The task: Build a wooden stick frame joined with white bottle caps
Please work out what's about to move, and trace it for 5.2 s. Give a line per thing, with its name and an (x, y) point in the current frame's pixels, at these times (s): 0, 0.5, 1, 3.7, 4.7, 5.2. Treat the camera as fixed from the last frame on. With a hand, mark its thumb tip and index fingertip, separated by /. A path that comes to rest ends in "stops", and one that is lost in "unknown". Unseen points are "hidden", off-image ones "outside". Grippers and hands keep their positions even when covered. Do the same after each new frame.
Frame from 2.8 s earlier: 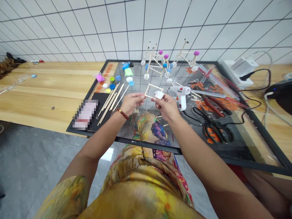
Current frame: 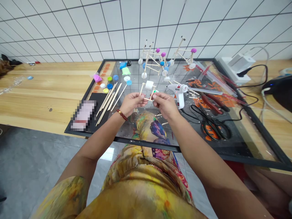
wooden stick frame with white cap: (148, 91) (147, 91) (143, 93) (137, 93) (133, 90) (131, 90)
red-handled pliers: (212, 102) (212, 102) (212, 102) hidden (156, 102) (155, 103)
left hand: (147, 94)/(145, 97) (146, 94)/(144, 96) (149, 97)/(148, 97) (150, 98)/(145, 97) (144, 94)/(139, 91) (142, 93)/(137, 90)
right hand: (150, 96)/(151, 97) (149, 98)/(151, 97) (147, 101)/(148, 98) unknown

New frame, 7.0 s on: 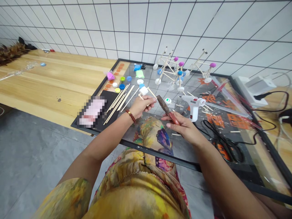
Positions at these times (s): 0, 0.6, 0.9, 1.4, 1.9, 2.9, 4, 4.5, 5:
red-handled pliers: (167, 111) (168, 110) (168, 111) (168, 113) (167, 113) (168, 117) (172, 116) (170, 114) (166, 113)
left hand: (158, 99)/(154, 102) (157, 97)/(157, 103) (157, 98)/(158, 104) (157, 98)/(157, 105) (159, 95)/(158, 103) (159, 98)/(159, 105) (162, 98)/(160, 105) (160, 96)/(158, 104) (161, 92)/(156, 102)
right hand: (165, 125)/(162, 122) (165, 124)/(163, 123) (166, 124)/(167, 125) (168, 126)/(165, 127) (167, 129)/(165, 131) (170, 137)/(171, 139) (171, 135)/(170, 136) (169, 131)/(169, 135) (164, 127)/(168, 132)

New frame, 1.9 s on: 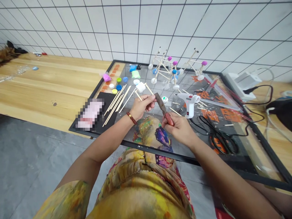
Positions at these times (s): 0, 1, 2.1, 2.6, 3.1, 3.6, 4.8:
wooden stick frame with white cap: (143, 91) (146, 91) (146, 91) (144, 91) (144, 91) (150, 94) (150, 97)
red-handled pliers: (165, 111) (167, 115) (170, 114) (168, 112) (164, 111) (171, 117) (174, 118)
left hand: (156, 94)/(155, 102) (157, 97)/(156, 104) (159, 96)/(158, 104) (157, 95)/(156, 103) (158, 91)/(153, 101) (163, 98)/(157, 107) (161, 102)/(160, 110)
right hand: (166, 126)/(164, 129) (169, 135)/(171, 137) (171, 133)/(169, 134) (168, 129)/(168, 132) (163, 125)/(167, 130) (173, 141)/(176, 144) (176, 137)/(170, 136)

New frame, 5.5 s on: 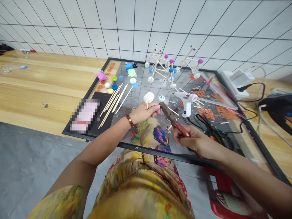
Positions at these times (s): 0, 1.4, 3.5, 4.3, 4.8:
wooden stick frame with white cap: (148, 100) (143, 93) (142, 98) (143, 100) (132, 105)
red-handled pliers: (174, 122) (163, 111) (216, 111) stops
left hand: (161, 106)/(157, 115) (156, 94)/(151, 107) (160, 101)/(158, 105) (160, 106)/(154, 114) (157, 102)/(154, 108)
right hand: (177, 143)/(182, 144) (167, 128)/(165, 130) (218, 125)/(212, 122) (158, 104)/(159, 114) (160, 101)/(157, 107)

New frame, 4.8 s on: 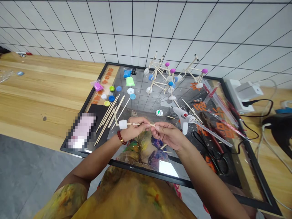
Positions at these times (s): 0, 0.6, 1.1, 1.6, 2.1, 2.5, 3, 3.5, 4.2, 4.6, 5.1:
wooden stick frame with white cap: (128, 124) (138, 119) (127, 118) stops
short wooden stick: hidden hidden (154, 128) (151, 135) (148, 126) (155, 122) (158, 120) (160, 119) (159, 118) (158, 119) (158, 122)
short wooden stick: hidden hidden (140, 124) (141, 128) (145, 131) (148, 134) hidden hidden hidden hidden hidden
left hand: (152, 124)/(150, 128) (153, 124)/(149, 131) (155, 129)/(155, 133) (152, 136)/(151, 137) (147, 134)/(144, 139) (154, 129)/(151, 135) (153, 122)/(150, 130) (153, 121)/(149, 125) (153, 122)/(151, 129) (149, 116)/(147, 125) (151, 123)/(148, 128)
right hand: (154, 126)/(152, 129) (154, 125)/(151, 129) (154, 121)/(151, 124) (151, 119)/(149, 123) (152, 122)/(153, 123) (154, 122)/(156, 122) (157, 120)/(161, 120) (157, 118)/(161, 121) (157, 118)/(160, 118) (157, 119)/(159, 118) (152, 121)/(155, 120)

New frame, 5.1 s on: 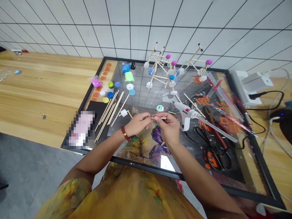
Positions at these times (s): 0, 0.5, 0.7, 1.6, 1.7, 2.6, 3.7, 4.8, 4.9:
left hand: (151, 120)/(148, 125) (152, 119)/(146, 124) (150, 119)/(148, 125) (153, 121)/(149, 128) (153, 121)/(149, 127) (154, 125)/(151, 132) (153, 120)/(153, 125) (155, 124)/(156, 130) (155, 124)/(155, 130)
right hand: (152, 117)/(155, 116) (154, 117)/(157, 117) (152, 118)/(156, 118) (155, 116)/(159, 118) (154, 116)/(157, 118) (153, 116)/(158, 118) (161, 114)/(162, 117) stops

